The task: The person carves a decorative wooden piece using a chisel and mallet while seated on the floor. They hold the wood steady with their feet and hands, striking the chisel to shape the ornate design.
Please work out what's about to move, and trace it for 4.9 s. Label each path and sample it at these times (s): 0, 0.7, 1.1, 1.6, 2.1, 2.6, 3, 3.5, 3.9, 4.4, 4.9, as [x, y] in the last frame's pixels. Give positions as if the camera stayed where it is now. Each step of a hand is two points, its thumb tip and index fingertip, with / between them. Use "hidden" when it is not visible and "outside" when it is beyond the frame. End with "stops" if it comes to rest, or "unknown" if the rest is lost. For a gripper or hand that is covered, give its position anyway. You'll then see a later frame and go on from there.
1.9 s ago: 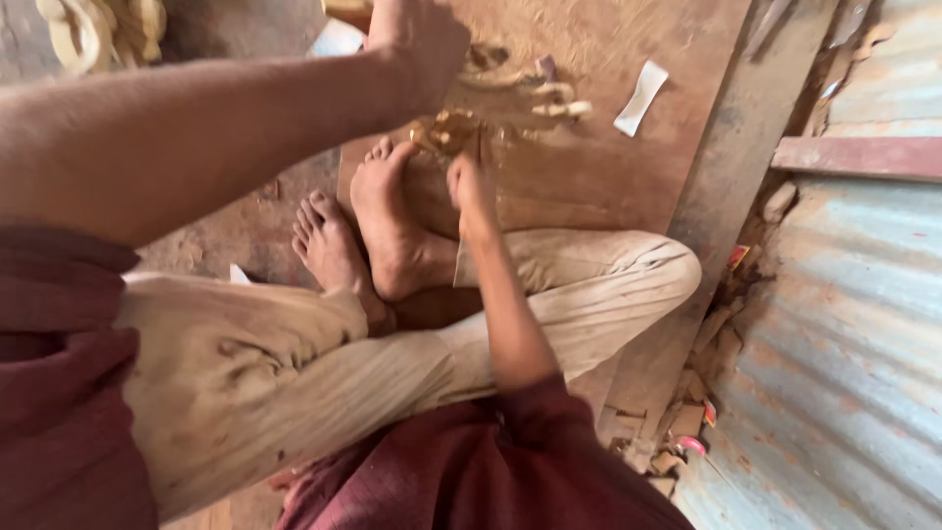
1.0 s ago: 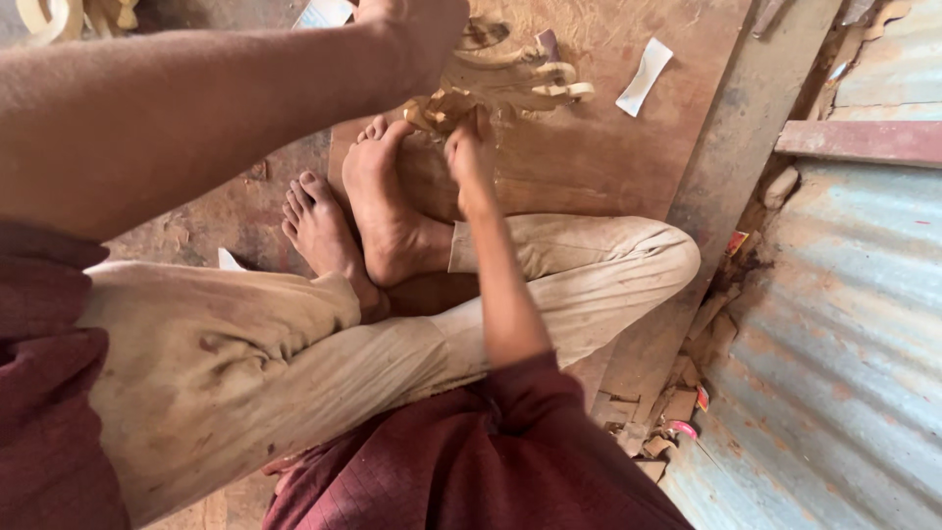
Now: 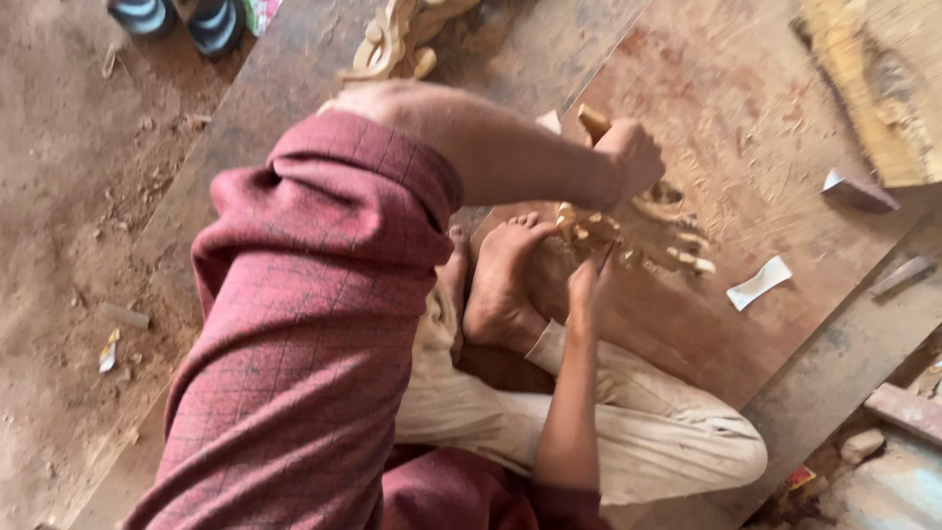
leaf-patterned carved wooden panel: [630, 211] [630, 207] [626, 212] [641, 204] [662, 195] [664, 183] [621, 158] [594, 117] [637, 136] [685, 125] [687, 98]
folded dark brown sandpaper strip: [606, 258] [610, 253] [612, 251] [610, 248] [617, 249] [613, 279] [641, 286] [642, 261] [701, 217] [737, 214] [800, 210]
left hand: [596, 182]/[611, 171] [621, 177]/[618, 164] [587, 192]/[600, 179] [608, 175]/[609, 162] [630, 167]/[634, 156] [631, 166]/[625, 143] [564, 151]/[539, 188] [552, 160]/[562, 202] [569, 159]/[567, 184] [572, 112]/[545, 80] [569, 84]/[546, 41]
right hand: [596, 243]/[610, 226] [589, 241]/[586, 253] [590, 258]/[619, 237] [597, 251]/[620, 232] [604, 250]/[630, 229] [603, 289]/[617, 266] [624, 297]/[651, 271] [621, 277]/[649, 253] [682, 235]/[689, 214] [815, 205]/[787, 174] [766, 192]/[773, 175]

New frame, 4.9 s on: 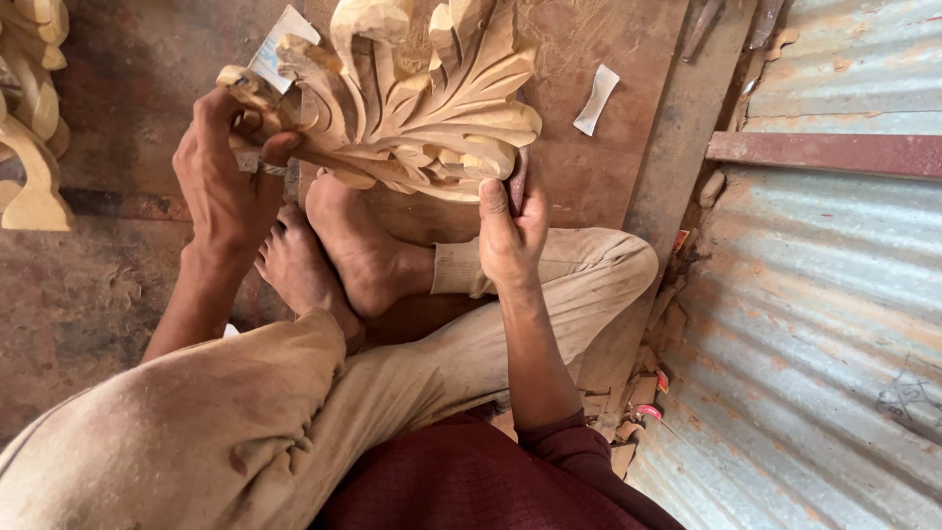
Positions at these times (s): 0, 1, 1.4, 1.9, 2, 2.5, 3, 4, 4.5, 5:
leaf-patterned carved wooden panel: [400, 115] [357, 109] [370, 103] [361, 92] [358, 87] [362, 83] [358, 91] [368, 103] [373, 107] [367, 102]
folded dark brown sandpaper strip: [518, 180] [474, 158] [441, 158] [421, 140] [417, 137] [409, 128] [395, 125] [394, 129] [398, 141] [400, 141]
left hand: [295, 137]/[244, 103] [348, 131]/[347, 101] [356, 122]/[355, 93] [360, 107]/[355, 69] [356, 105]/[352, 64] [345, 94]/[342, 50] [362, 100]/[342, 74] [354, 114]/[361, 88] [356, 116]/[360, 98] [355, 123]/[361, 96]
right hand: [490, 180]/[492, 151] [459, 171]/[451, 165] [441, 176]/[434, 173] [423, 151]/[430, 139] [415, 152]/[423, 139] [410, 136]/[421, 112] [408, 117]/[405, 129] [400, 130]/[395, 138] [404, 139]/[402, 143] [413, 144]/[416, 150]

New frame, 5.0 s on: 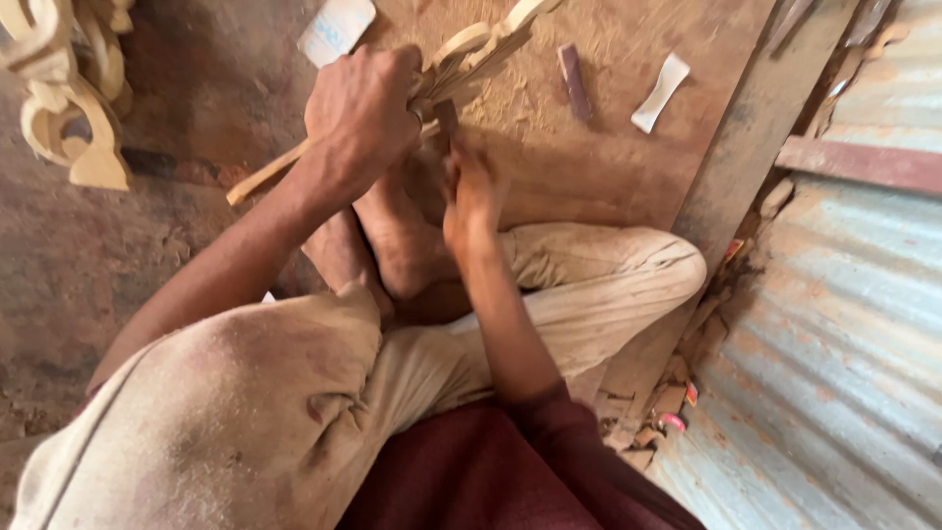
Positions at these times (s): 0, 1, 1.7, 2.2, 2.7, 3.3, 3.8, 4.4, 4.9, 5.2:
leaf-patterned carved wooden panel: [418, 85] [416, 97] [409, 81] [418, 87] [405, 86] [323, 57] [337, 83] [400, 60] [433, 73] [425, 71]
folded dark brown sandpaper strip: [447, 125] [488, 130] [463, 120] [470, 118] [463, 163] [516, 182] [512, 179] [515, 179] [504, 169] [472, 153]
left hand: [405, 106]/[413, 80] [395, 102]/[404, 87] [415, 96]/[395, 64] [409, 87]/[411, 60] [412, 90]/[400, 74] [332, 1]/[355, 42] [375, 71]/[388, 104] [405, 69]/[386, 64] [440, 96]/[418, 61] [430, 83]/[402, 55]
right hand: [460, 129]/[463, 136] [502, 158]/[503, 151] [483, 147]/[479, 134] [467, 133]/[470, 134] [486, 179]/[484, 169] [523, 199]/[530, 189] [522, 197]/[529, 186] [523, 195]/[529, 186] [515, 194]/[514, 183] [482, 170]/[486, 152]

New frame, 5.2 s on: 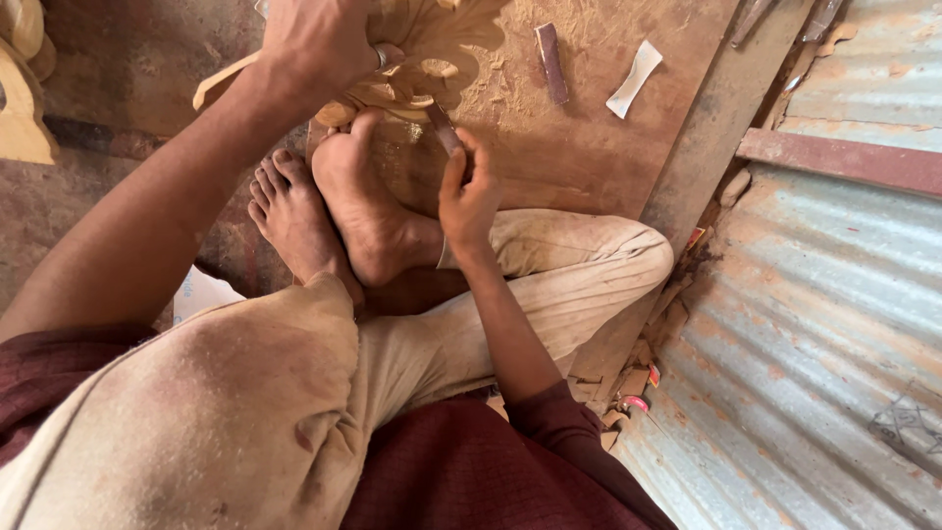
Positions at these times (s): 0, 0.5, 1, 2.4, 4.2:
folded dark brown sandpaper strip: [446, 132] [430, 119] [418, 115] [424, 114] [428, 117]
left hand: [400, 55]/[369, 23] [391, 45]/[367, 6] [379, 47]/outside [392, 54]/outside [394, 54]/[369, 19]
right hand: [457, 151]/[461, 132] [433, 145]/[439, 130] [427, 131]/[431, 124] [433, 114]/[437, 124] [447, 134]/[440, 140]

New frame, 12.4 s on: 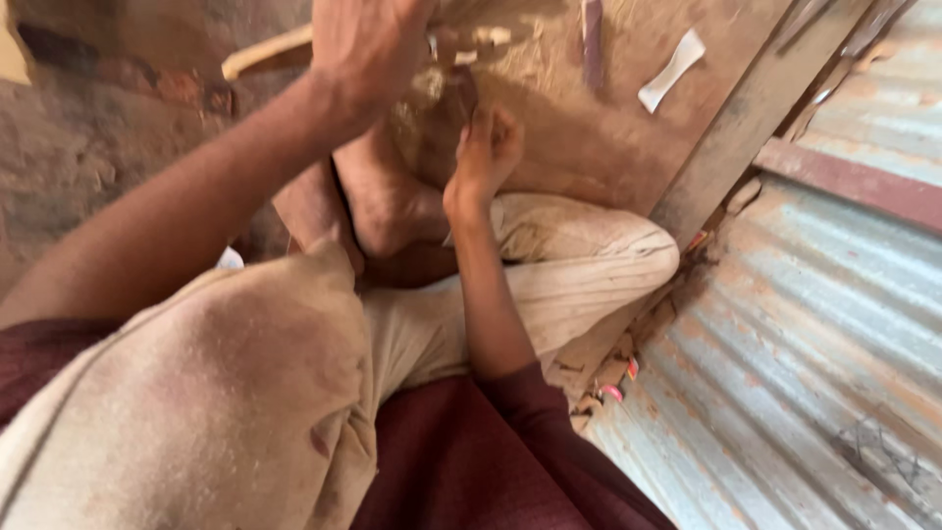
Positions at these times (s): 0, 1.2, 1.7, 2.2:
folded dark brown sandpaper strip: [467, 94] [469, 66] [460, 64] [476, 77]
right hand: [490, 100]/[494, 98] [465, 53]/[443, 78] [468, 60]/[448, 91] [471, 73]/[480, 66]

